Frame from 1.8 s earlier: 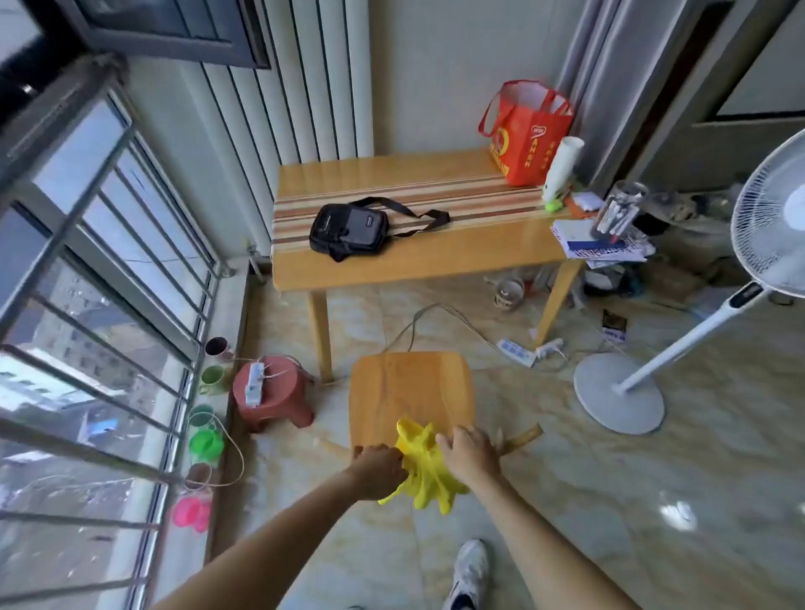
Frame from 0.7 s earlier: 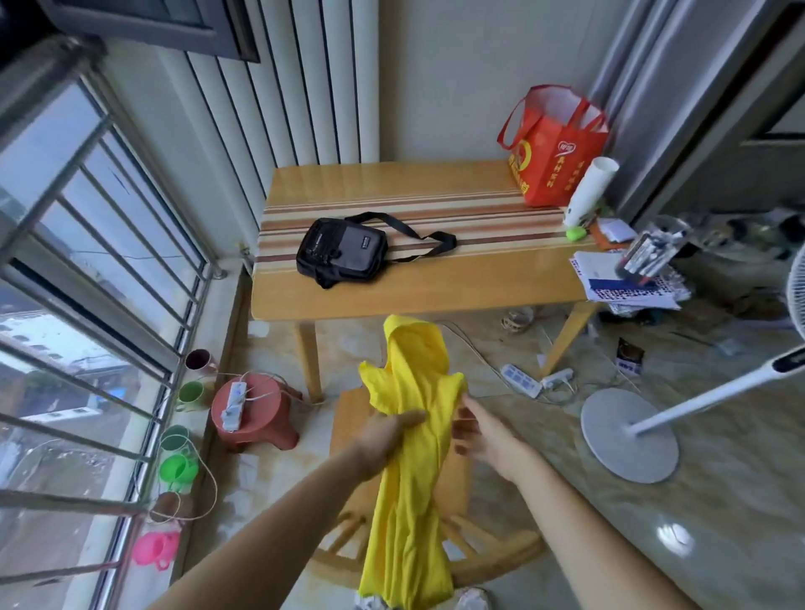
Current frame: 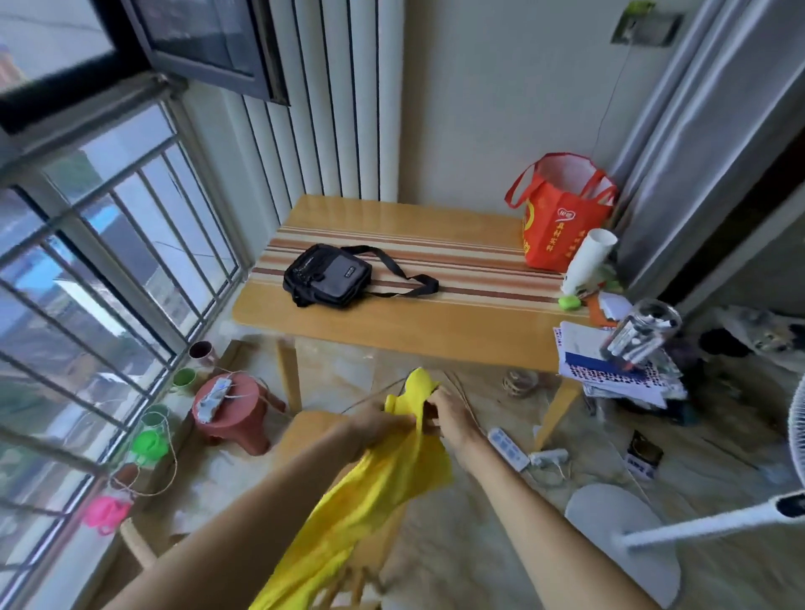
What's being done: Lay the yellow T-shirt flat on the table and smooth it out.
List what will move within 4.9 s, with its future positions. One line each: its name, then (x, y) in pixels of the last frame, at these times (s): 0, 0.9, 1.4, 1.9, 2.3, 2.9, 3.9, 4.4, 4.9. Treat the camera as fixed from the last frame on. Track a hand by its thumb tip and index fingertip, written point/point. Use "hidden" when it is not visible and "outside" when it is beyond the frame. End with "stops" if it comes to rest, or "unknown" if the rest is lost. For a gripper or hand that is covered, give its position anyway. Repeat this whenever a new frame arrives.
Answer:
yellow polo T-shirt: (356, 503) (411, 465) (419, 399) (468, 304) (476, 295) (451, 253) (447, 271) stops
left hand: (416, 423)/(411, 422) (397, 397)/(392, 390) (397, 307)/(387, 308) (418, 257)/(428, 261) (424, 239)/(425, 232) (414, 191)/(418, 187) (418, 273)/(426, 246) (415, 297)/(420, 267) (396, 335)/(403, 322)
right hand: (423, 392)/(418, 400) (483, 379)/(492, 351) (473, 310)/(477, 310) (498, 246)/(501, 241) (512, 235)/(511, 239) (501, 190)/(498, 187) (477, 266)/(471, 245) (477, 290)/(473, 263) (478, 338)/(483, 319)

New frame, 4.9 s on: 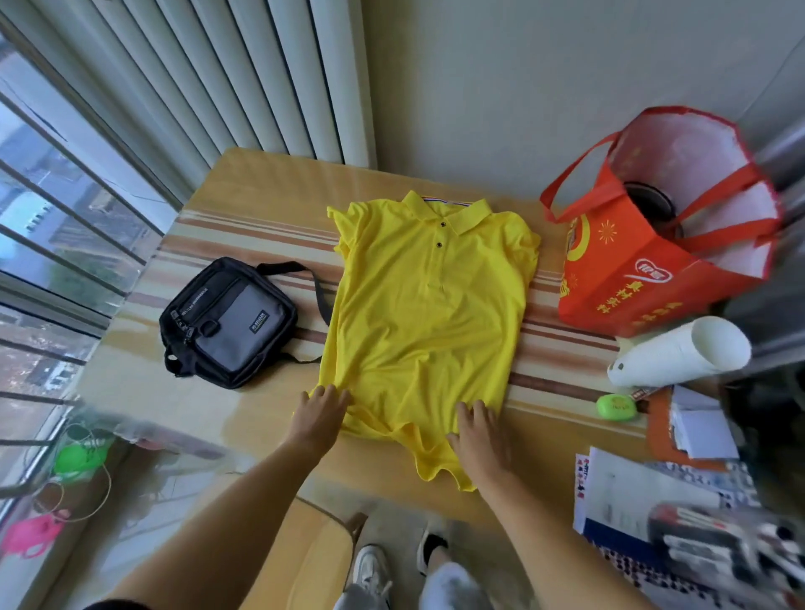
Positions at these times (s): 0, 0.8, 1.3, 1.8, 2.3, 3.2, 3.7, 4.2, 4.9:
yellow polo T-shirt: (425, 321) (417, 339) (418, 349) (421, 349) (417, 340) (411, 335) (420, 334) (422, 324) (424, 314)
black shoulder bag: (229, 322) (229, 322) (229, 322) (229, 322) (156, 323) (184, 326) stops
left hand: (317, 443)/(332, 417) (287, 444)/(302, 432) (290, 440)/(300, 434) (333, 391)/(351, 380) (248, 319)/(239, 313) (294, 246)/(267, 261) (354, 291)/(356, 275) (349, 234)/(335, 216) (335, 215)/(333, 189)
right hand: (447, 460)/(461, 425) (459, 449)/(476, 443) (526, 495)/(550, 489) (462, 416)/(476, 407) (448, 346)/(468, 323) (449, 334)/(466, 323) (469, 298)/(474, 295) (515, 252)/(529, 242) (527, 241)/(527, 218)

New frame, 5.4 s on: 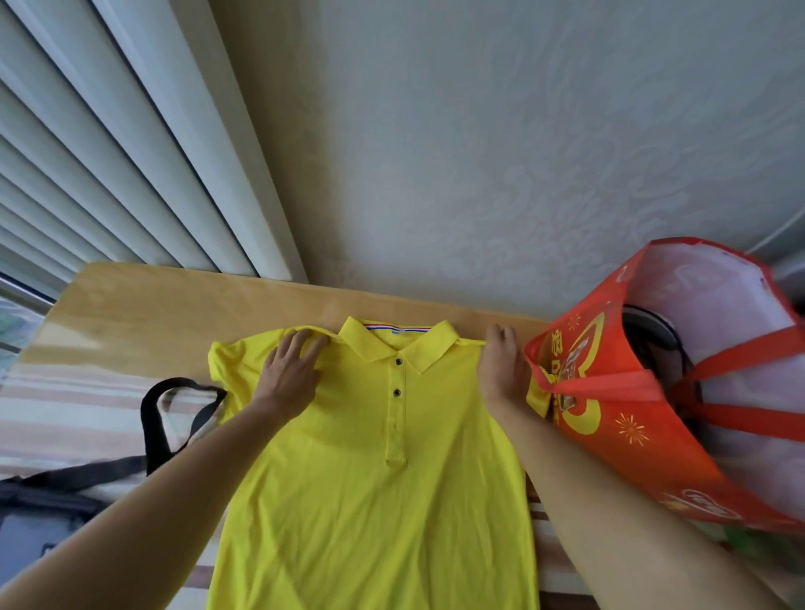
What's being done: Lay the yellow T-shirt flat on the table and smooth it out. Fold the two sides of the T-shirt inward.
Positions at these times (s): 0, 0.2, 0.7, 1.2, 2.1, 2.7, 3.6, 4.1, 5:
yellow polo T-shirt: (384, 497) (384, 489) (383, 492) (380, 495) (387, 468) (389, 479) (385, 545) (381, 569) (378, 544)
left hand: (318, 376)/(322, 339) (325, 377)/(325, 333) (310, 373)/(289, 330) (211, 391)/(201, 388) (324, 324)/(328, 316) (360, 371)/(346, 332) outside outside outside/(260, 598)
right hand: (501, 355)/(494, 343) (490, 365)/(488, 341) (433, 387)/(448, 350) (436, 395)/(452, 363) (470, 328)/(470, 321) (447, 372)/(467, 339) outside outside (457, 590)/(468, 581)

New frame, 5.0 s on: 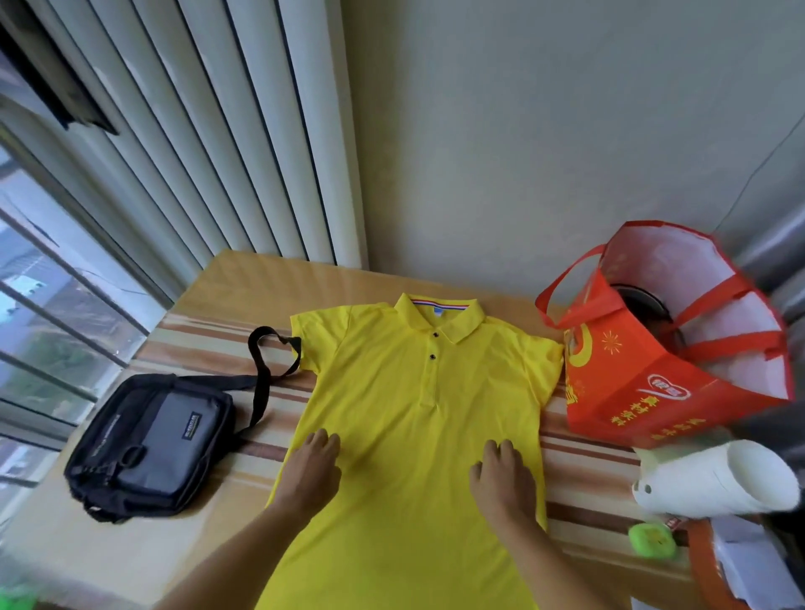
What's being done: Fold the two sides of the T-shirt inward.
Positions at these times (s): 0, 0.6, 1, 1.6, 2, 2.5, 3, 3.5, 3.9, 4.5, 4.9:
yellow polo T-shirt: (418, 447) (411, 423) (409, 426) (402, 423) (406, 427) (412, 422) (406, 425) (404, 438) (405, 437) (433, 426) (429, 431)
left hand: (324, 483)/(330, 467) (299, 326)/(299, 317) (310, 327)/(294, 329) (354, 332)/(348, 310) (337, 321)/(359, 301) (350, 307)/(357, 292) (353, 358)/(338, 341) (313, 375)/(309, 374) (299, 374)/(303, 373) (453, 384)/(467, 347) (456, 392)/(465, 356)
right hand: (479, 488)/(488, 479) (337, 349)/(360, 310) (335, 352)/(360, 311) (374, 321)/(376, 317) (371, 335)/(380, 340) (406, 329)/(409, 333) (367, 343)/(364, 336) (355, 367)/(359, 347) (347, 377)/(347, 348) (530, 375)/(537, 346) (534, 355)/(528, 360)

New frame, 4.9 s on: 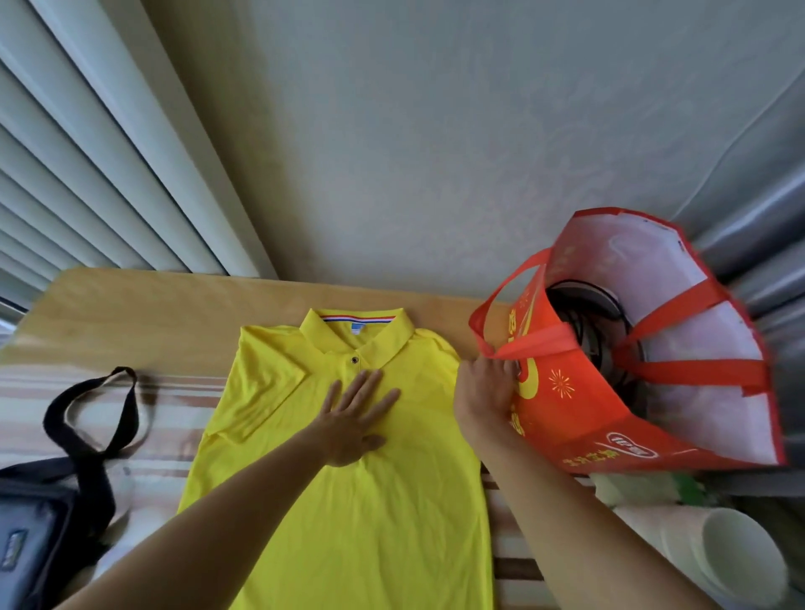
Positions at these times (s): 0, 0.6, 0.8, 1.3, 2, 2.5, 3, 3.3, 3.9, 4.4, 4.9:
yellow polo T-shirt: (352, 497) (354, 502) (351, 495) (353, 496) (350, 502) (349, 487) (343, 485) (349, 497) (326, 561) (325, 590) outside
left hand: (384, 437)/(395, 388) (453, 363)/(461, 377) (456, 331)/(459, 353) (448, 352)/(442, 346) (446, 357)/(448, 364) (434, 387)/(456, 363) (302, 362)/(274, 333) (296, 377)/(270, 353) outside/(205, 571) outside outside
right hand: (476, 381)/(469, 386) (465, 380)/(467, 378) (416, 402)/(437, 385) (457, 394)/(472, 398) (450, 463)/(447, 454) (453, 403)/(449, 391) (427, 384)/(448, 353) (425, 386)/(446, 356) outside/(433, 573) outside outside

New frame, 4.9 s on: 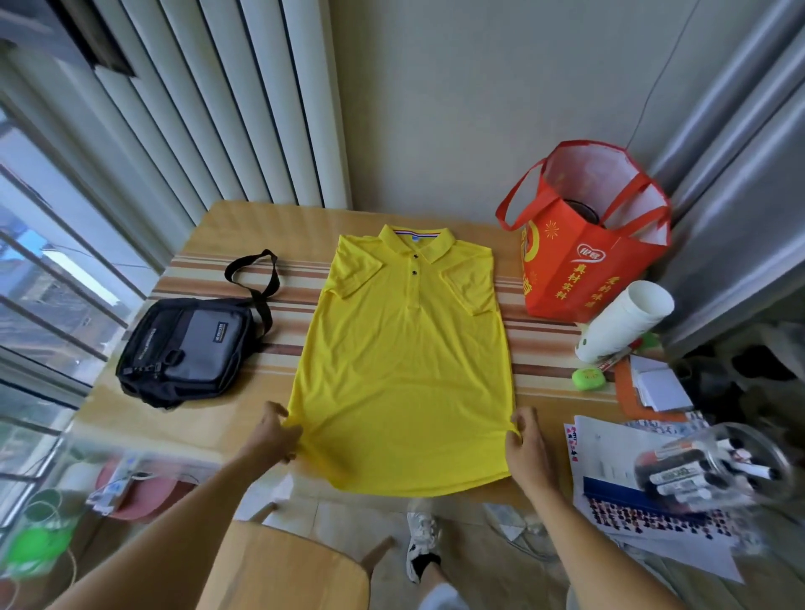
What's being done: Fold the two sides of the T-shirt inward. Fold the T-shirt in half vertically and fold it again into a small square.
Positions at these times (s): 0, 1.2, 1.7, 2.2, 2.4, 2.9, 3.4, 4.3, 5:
yellow polo T-shirt: (409, 358) (412, 286) (412, 281) (414, 281) (413, 284) (412, 276) (410, 291) (412, 293) (409, 321)
left hand: (296, 429)/(285, 420) (331, 233)/(336, 236) (333, 224)/(336, 229) (381, 259)/(376, 241) (382, 260)/(377, 244) (317, 311)/(311, 324) (292, 328)/(295, 329) (298, 333)/(296, 339) (289, 360)/(289, 361)
right hand: (511, 438)/(508, 427) (486, 240)/(489, 252) (495, 232)/(503, 239) (457, 256)/(461, 250) (458, 264)/(462, 254) (495, 312)/(502, 312) (524, 349)/(525, 351) (515, 345)/(519, 358) (515, 376)/(520, 383)

